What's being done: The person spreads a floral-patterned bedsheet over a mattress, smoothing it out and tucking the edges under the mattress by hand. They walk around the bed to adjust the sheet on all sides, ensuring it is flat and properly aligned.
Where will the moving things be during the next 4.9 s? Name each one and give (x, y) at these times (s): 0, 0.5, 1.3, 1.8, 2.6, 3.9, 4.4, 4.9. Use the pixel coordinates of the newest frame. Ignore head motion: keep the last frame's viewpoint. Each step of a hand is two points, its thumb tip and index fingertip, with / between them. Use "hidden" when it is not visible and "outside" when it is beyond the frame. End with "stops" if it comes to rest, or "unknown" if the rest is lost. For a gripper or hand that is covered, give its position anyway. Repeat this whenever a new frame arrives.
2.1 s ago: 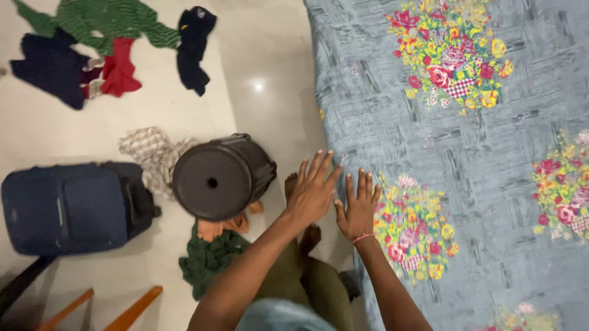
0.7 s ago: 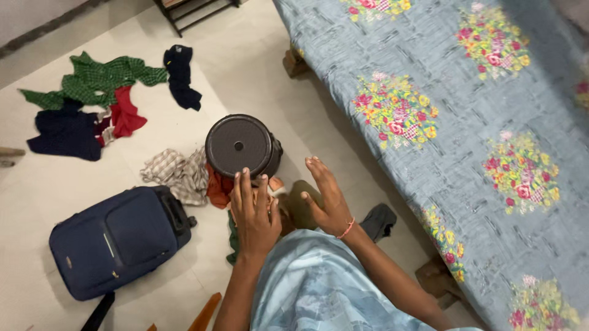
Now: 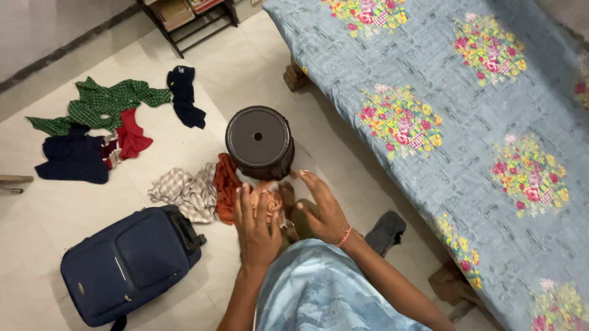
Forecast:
left hand: (276, 212)/(264, 188) (260, 163)/(249, 139) (111, 208)/(87, 188) (85, 225)/(65, 201) (135, 277)/(125, 251) (187, 193)/(186, 168) (220, 177)/(220, 149) (205, 185)/(205, 159)
right hand: (302, 205)/(302, 172) (276, 153)/(275, 123) (142, 178)/(136, 149) (159, 199)/(165, 172) (196, 254)/(213, 232) (272, 192)/(294, 174) (264, 182)/(274, 163) (287, 182)/(299, 168)

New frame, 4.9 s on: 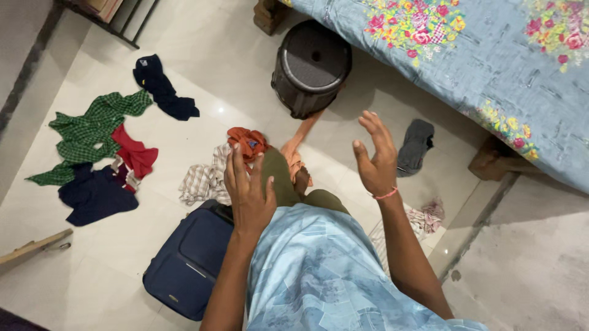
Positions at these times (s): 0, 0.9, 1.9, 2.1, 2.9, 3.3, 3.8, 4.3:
left hand: (271, 178)/(260, 154) (229, 176)/(223, 151) (242, 173)/(239, 150) (243, 175)/(240, 151) (259, 172)/(256, 149) (300, 166)/(297, 143) (337, 166)/(335, 140) (334, 180)/(330, 157)
right hand: (354, 141)/(361, 121) (328, 164)/(337, 148) (340, 173)/(352, 159) (339, 171)/(351, 155) (352, 169)/(363, 155) (384, 152)/(392, 134) (385, 155)/(392, 135) (401, 160)/(409, 140)

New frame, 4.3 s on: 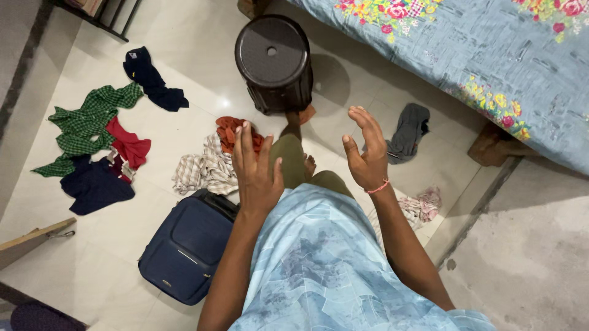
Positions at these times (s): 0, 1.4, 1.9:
left hand: (279, 158)/(270, 134) (218, 217)/(196, 202) (201, 208)/(175, 193)
right hand: (344, 135)/(351, 113) (241, 181)/(228, 162) (203, 190)/(183, 173)

